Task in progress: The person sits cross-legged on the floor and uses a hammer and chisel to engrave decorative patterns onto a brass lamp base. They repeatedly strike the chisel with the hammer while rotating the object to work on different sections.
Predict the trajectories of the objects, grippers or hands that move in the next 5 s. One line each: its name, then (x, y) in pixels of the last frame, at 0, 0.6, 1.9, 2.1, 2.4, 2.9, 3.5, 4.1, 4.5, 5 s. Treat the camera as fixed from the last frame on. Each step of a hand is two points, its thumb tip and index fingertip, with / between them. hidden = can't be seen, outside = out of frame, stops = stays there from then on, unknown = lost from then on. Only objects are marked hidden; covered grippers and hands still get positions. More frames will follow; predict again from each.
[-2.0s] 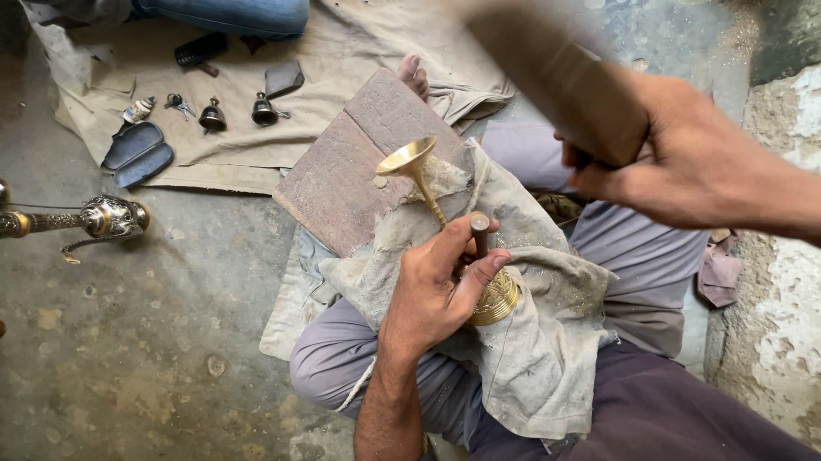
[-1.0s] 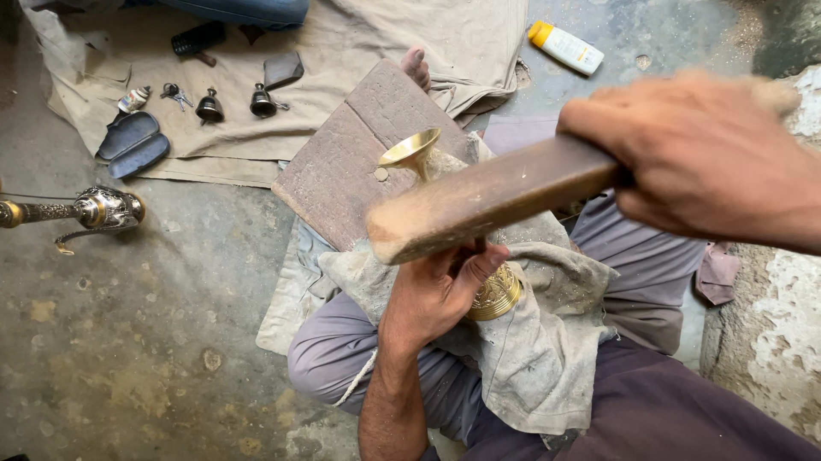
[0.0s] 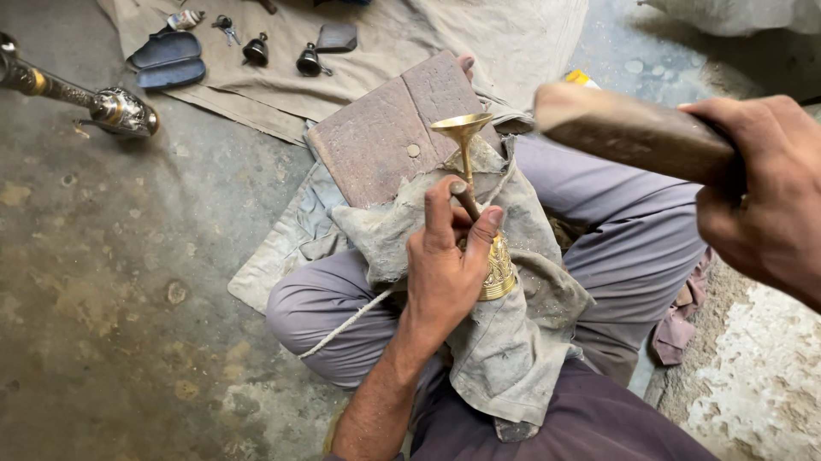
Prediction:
wooden mallet stick: (680, 143) (613, 81) (654, 97) (688, 88) (680, 101) (664, 116) (609, 110) (599, 64) (602, 87) (593, 50)
metal chisel: (470, 207) (466, 212) (469, 209) (464, 209) (461, 207) (445, 210) (474, 224) (470, 220) stops
left hand: (495, 213)/(463, 185) (489, 219)/(461, 184) (493, 214)/(468, 180) (489, 213)/(460, 174) (485, 213)/(462, 176) (465, 209)/(446, 197) (495, 224)/(470, 204) (493, 224)/(468, 192) (493, 225)/(468, 197) (491, 225)/(470, 200)
right hand: (710, 167)/(692, 102) (650, 123)/(610, 80) (651, 104)/(618, 50) (657, 100)/(616, 73) (658, 107)/(619, 66) (710, 174)/(693, 93) (661, 131)/(645, 79) (657, 104)/(639, 73) (646, 108)/(608, 56) (633, 104)/(590, 52)

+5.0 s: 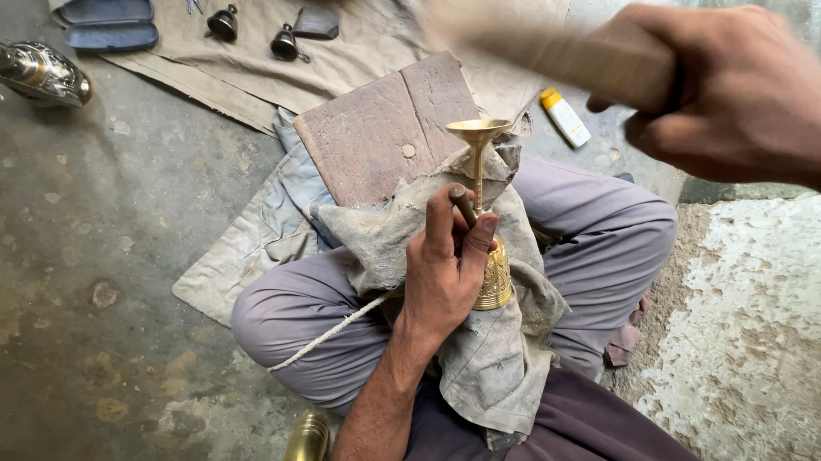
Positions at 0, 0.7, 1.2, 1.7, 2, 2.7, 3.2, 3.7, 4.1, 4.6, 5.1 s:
wooden mallet stick: (603, 64) (589, 98) (588, 91) (607, 85) (666, 48) (591, 128) (602, 166) (632, 251) (628, 239) (634, 244) (623, 244)
metal chisel: (468, 214) (466, 218) (469, 219) (472, 224) (474, 225) (472, 233) (462, 237) (382, 279) (490, 215) (557, 204) (557, 213)
left hand: (493, 223)/(470, 196) (492, 222)/(470, 192) (492, 225)/(472, 195) (494, 227)/(475, 198) (494, 229)/(476, 203) (497, 234)/(478, 205) (479, 238)/(465, 214) (411, 276)/(387, 259) (518, 233)/(494, 202) (561, 233)/(565, 184) (544, 237)/(560, 202)
right hand: (633, 117)/(599, 66) (624, 115)/(582, 77) (631, 115)/(592, 67) (659, 103)/(599, 72) (653, 106)/(597, 78) (658, 116)/(600, 81) (665, 167)/(630, 123) (602, 267)/(613, 263) (597, 259)/(609, 255) (609, 278)/(616, 257) (620, 279)/(635, 235)

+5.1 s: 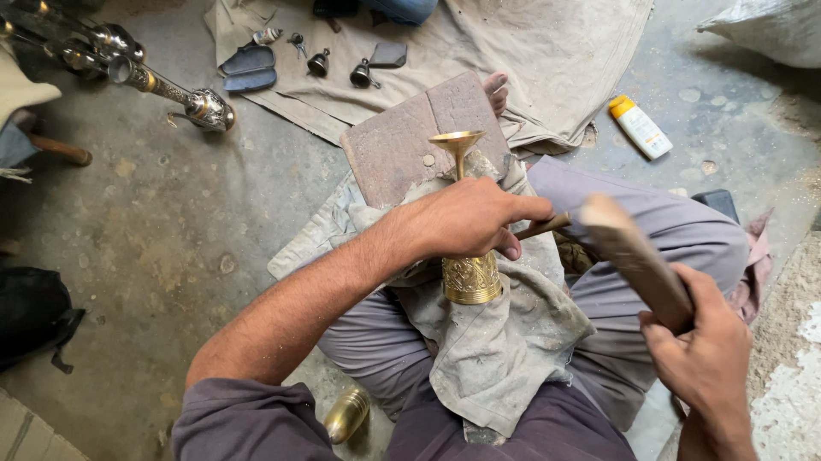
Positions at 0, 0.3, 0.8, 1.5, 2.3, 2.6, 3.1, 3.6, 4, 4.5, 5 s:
wooden mallet stick: (648, 275) (688, 266) (697, 262) (694, 251) (686, 287) (674, 285) (684, 271) (630, 261) (671, 172) (523, 161) (532, 124)
metal chisel: (536, 229) (538, 229) (533, 235) (531, 234) (518, 228) (515, 247) (517, 236) (494, 236) (454, 206) (449, 214) (456, 205)
left hand: (520, 252)/(540, 219) (517, 255)/(549, 219) (505, 244)/(541, 226) (506, 243)/(539, 223) (494, 245)/(521, 215) (493, 250)/(526, 232) (483, 246)/(532, 224) (479, 234)/(508, 225) (461, 239)/(455, 197) (452, 233)/(454, 191) (461, 233)/(456, 200)
right hand: (639, 314)/(664, 267) (637, 317)/(666, 278) (647, 319)/(668, 281) (642, 303)/(670, 262) (644, 307)/(687, 271) (635, 309)/(676, 276) (658, 308)/(697, 273) (673, 292)/(691, 268) (678, 231)/(698, 208) (630, 153)/(610, 121) (620, 157)/(602, 122)

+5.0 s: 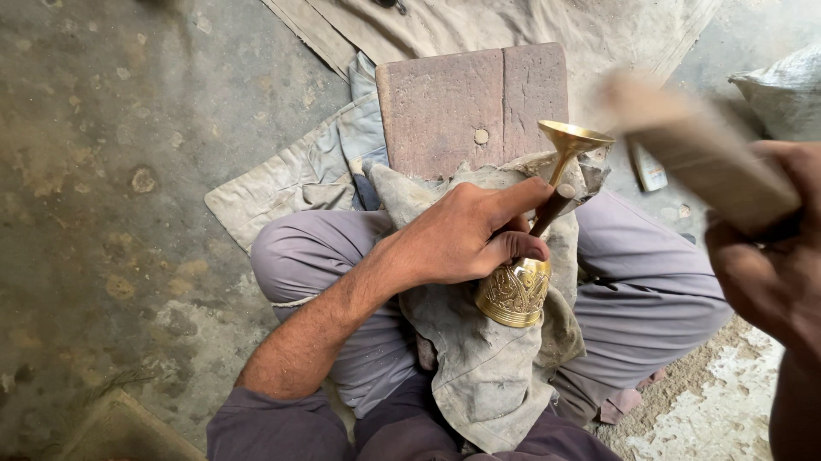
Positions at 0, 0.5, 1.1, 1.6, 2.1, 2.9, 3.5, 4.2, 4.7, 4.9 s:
wooden mallet stick: (712, 164) (743, 158) (632, 357) (581, 431) (581, 431) (581, 431) (592, 334) (682, 195) (653, 208) (751, 159)
metal chisel: (546, 215) (541, 216) (405, 266) (370, 340) (365, 360) (391, 318) (537, 238) (541, 234) (539, 244) (539, 241)
engraved brass goblet-shaped lamp base: (536, 236) (536, 236) (536, 236) (536, 236) (549, 187) (514, 221) (519, 237) stops
left hand: (546, 251)/(545, 209) (542, 245)/(546, 201) (430, 274)/(421, 258) (390, 344)/(375, 325) (385, 363)/(370, 345) (408, 322)/(395, 303) (542, 269)/(544, 211) (544, 267)/(532, 234) (541, 269)/(530, 241) (541, 270)/(527, 242)
right hand: (728, 216)/(732, 175) (728, 236)/(741, 174) (590, 368)/(621, 356) (556, 309)/(571, 264) (515, 242)/(531, 194) (515, 294)/(548, 231) (573, 375)/(602, 343) (704, 237)/(686, 186) (696, 221)/(691, 186) (711, 223)/(703, 183)

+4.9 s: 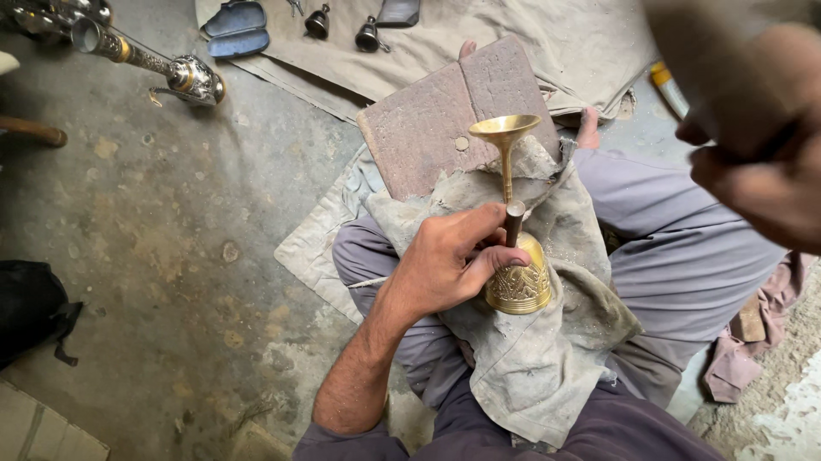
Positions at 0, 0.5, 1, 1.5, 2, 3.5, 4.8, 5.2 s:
wooden mallet stick: (718, 77) (716, 89) (646, 148) (648, 163) (652, 171) (698, 224) outside (700, 421)
metal chisel: (513, 229) (511, 230) (512, 230) (516, 239) (518, 242) (390, 253) hidden (434, 302)
left hand: (523, 257)/(501, 234) (520, 258)/(503, 233) (522, 257)/(509, 229) (525, 260)/(515, 229) (526, 265)/(516, 234) (423, 259)/(407, 240) outside (461, 308)/(434, 274)
right hand: (723, 152)/(694, 113) (719, 157)/(694, 103) (721, 157)/(689, 100) (720, 162)/(696, 104) (724, 169)/(707, 122) (682, 275)/(717, 247) (556, 284)/(578, 234) (600, 334)/(627, 296)

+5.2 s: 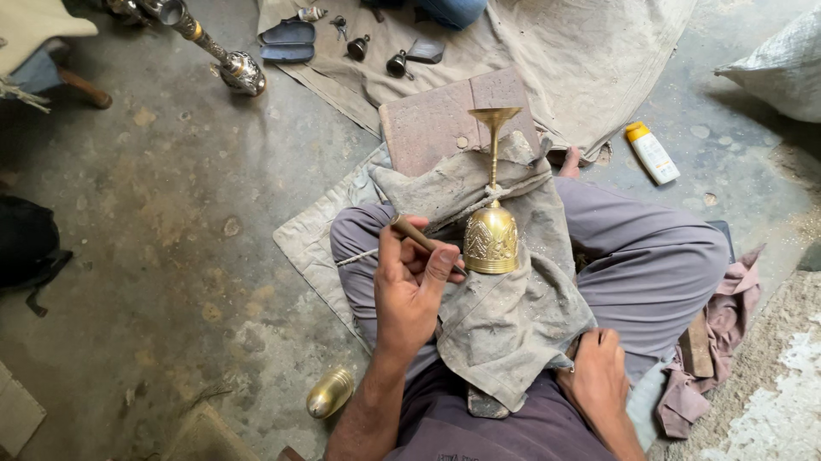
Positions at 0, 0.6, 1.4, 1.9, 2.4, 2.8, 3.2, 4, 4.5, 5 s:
wooden mallet stick: (620, 335) (683, 253) outside outside outside (605, 48) (625, 119) (696, 102) (550, 52) (476, 55)
metal chisel: (426, 243) (441, 209) (466, 192) (473, 185) (487, 183) (501, 185) (525, 193) (522, 185) (481, 173) (461, 187)
left hand: (448, 247)/(430, 224) (462, 208)/(439, 207) (488, 189)/(465, 193) (495, 185)/(473, 185) (509, 191)/(486, 185) (521, 196)/(500, 172) (533, 208)/(527, 174) (521, 209)/(530, 164) (497, 193)/(481, 166) (480, 192)/(460, 184)
right hand: (566, 362)/(593, 329) (657, 310)/(676, 275) (539, 73)/(546, 63) (581, 62)/(581, 57) (637, 95)/(608, 71) (674, 124)/(642, 78) (706, 169)/(681, 128) (720, 214)/(707, 179) (649, 130)/(627, 91) (596, 88)/(574, 77)

